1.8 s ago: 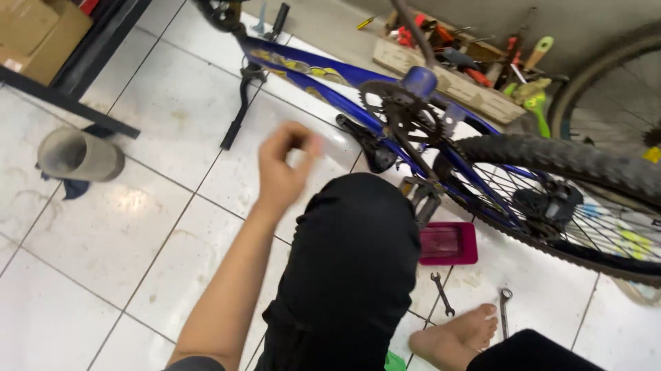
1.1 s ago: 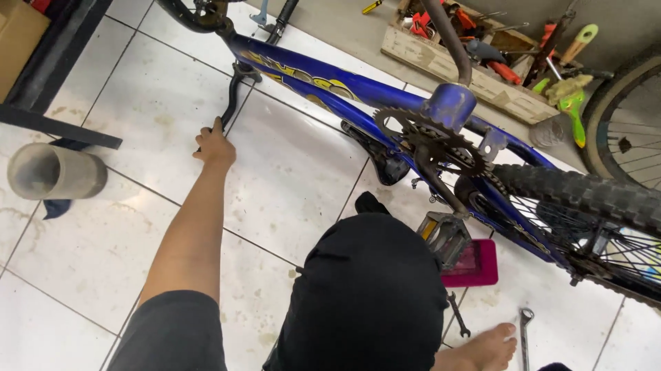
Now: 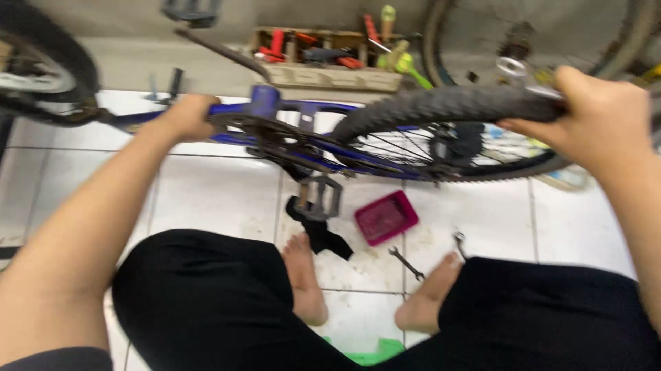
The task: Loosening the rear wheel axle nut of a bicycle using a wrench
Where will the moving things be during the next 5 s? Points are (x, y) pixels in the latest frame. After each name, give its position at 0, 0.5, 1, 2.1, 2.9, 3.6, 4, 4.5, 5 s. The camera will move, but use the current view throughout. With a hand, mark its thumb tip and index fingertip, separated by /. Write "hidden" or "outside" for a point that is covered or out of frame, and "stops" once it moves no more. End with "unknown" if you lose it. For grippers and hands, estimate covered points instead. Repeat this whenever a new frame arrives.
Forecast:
blue bicycle: (294, 139) (290, 142) (277, 134) (272, 130) stops
long silver ring wrench: (542, 89) (516, 162) (486, 198) (492, 172) (478, 188) (436, 196) (452, 188) (475, 181) (499, 169)
left hand: (215, 128)/(217, 116) (213, 132)/(213, 126) (214, 125)/(210, 126) (211, 122)/(203, 120) (209, 118)/(201, 117) stops
right hand: (505, 120)/(560, 95) (513, 169)/(542, 168) (481, 201)/(487, 203) (479, 175)/(483, 182) (473, 189)/(474, 187) (438, 196)/(434, 202) (443, 185)/(440, 189) (459, 178)/(466, 178) (483, 169)/(487, 176)

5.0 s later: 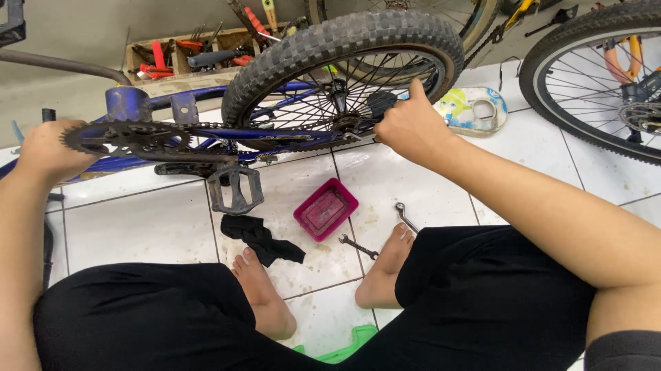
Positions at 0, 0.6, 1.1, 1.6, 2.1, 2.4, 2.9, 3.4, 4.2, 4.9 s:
long silver ring wrench: (408, 124) (388, 161) (359, 172) (342, 175) (347, 168) (353, 160) (358, 158) (389, 139) (378, 158) (349, 173)
right hand: (394, 128)/(399, 134) (384, 163)/(387, 160) (359, 171)/(355, 172) (347, 168)/(338, 173) (351, 162)/(346, 168) (356, 157)/(353, 160) (357, 156)/(356, 160) (373, 140)/(372, 132) (372, 157)/(375, 157) (352, 166)/(345, 173)

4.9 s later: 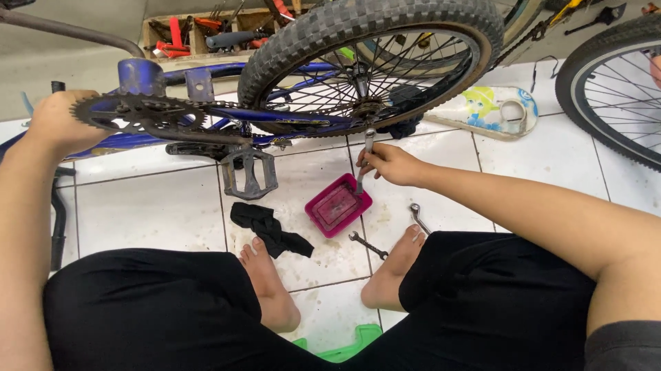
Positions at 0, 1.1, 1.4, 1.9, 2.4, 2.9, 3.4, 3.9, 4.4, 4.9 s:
blue bicycle: (198, 120) (195, 118) (198, 116) (203, 113) (205, 113) (205, 128) (207, 122) (198, 126) (207, 122) (212, 120)
long silver ring wrench: (365, 163) (425, 112) (414, 118) (339, 130) (346, 117) (342, 143) (349, 137) (421, 124) (435, 182) outside
left hand: (113, 121)/(96, 124) (111, 122)/(94, 122) (111, 119)/(94, 118) (110, 122)/(102, 115) (103, 123)/(103, 115) (111, 125)/(103, 118) (130, 118)/(126, 101) (116, 118)/(110, 115) (123, 120)/(125, 118) (135, 128)/(130, 120)
right hand: (368, 155)/(361, 162) (392, 122)/(403, 117) (377, 130)/(390, 122) (326, 138)/(319, 109) (324, 126)/(332, 119) (322, 154)/(327, 145) (327, 148)/(326, 134) (433, 123)/(428, 122) (440, 183)/(434, 183) outside

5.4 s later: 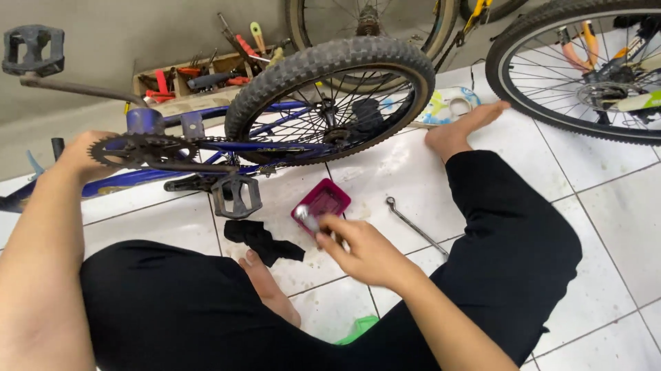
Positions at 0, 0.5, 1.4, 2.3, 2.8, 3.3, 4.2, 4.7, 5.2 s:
long silver ring wrench: (320, 230) (332, 183) (328, 169) (376, 134) (327, 173) (336, 161) (362, 165) (320, 168) (337, 159)
left hand: (119, 159)/(117, 156) (109, 157)/(109, 157) (109, 159)/(101, 159) stops
right hand: (322, 239)/(318, 239) (342, 178)/(331, 178) (332, 163)/(324, 164) (350, 149)/(352, 140) (333, 168)/(329, 165) (334, 157)/(335, 152) (352, 165)/(355, 158) (328, 164)/(319, 166) (333, 154)/(331, 148)

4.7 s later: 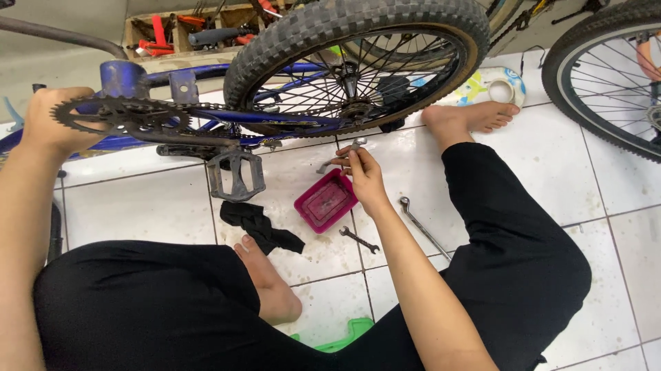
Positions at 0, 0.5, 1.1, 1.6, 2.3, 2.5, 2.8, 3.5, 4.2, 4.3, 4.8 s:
blue bicycle: (183, 120) (181, 119) (179, 119) (184, 120) (185, 123) (182, 120) (182, 119) (184, 119) (178, 120) (178, 121) (200, 115)
long silver ring wrench: (341, 156) (361, 147) (414, 118) (380, 155) (350, 151) (366, 144) (411, 124) (343, 157) (364, 146) (382, 141) (366, 162)
left hand: (101, 113)/(87, 117) (98, 114)/(86, 116) (98, 111)/(84, 117) (96, 112)/(88, 119) (101, 116)/(89, 119) (100, 112)/(86, 118) (102, 114)/(86, 117) (101, 114)/(86, 121) (98, 112)/(79, 121) (96, 115)/(80, 121) (108, 120)/(102, 112)
right hand: (351, 153)/(341, 154) (358, 141)/(356, 134) (376, 131)/(380, 123) (384, 146)/(380, 146) (356, 144)/(347, 142) (362, 141)/(361, 135) (374, 135)/(375, 129) (354, 148)/(344, 148) (359, 142)/(360, 138) (365, 139)/(367, 134) (383, 143)/(379, 141)

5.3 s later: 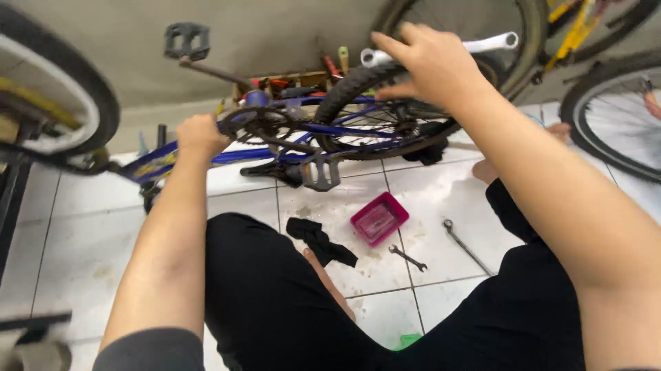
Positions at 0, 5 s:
blue bicycle: (289, 126) (278, 112)
long silver ring wrench: (440, 49) (402, 32)
left hand: (222, 139)/(209, 133) (167, 152)/(157, 152)
right hand: (380, 96)/(377, 34) (396, 75)/(397, 41)

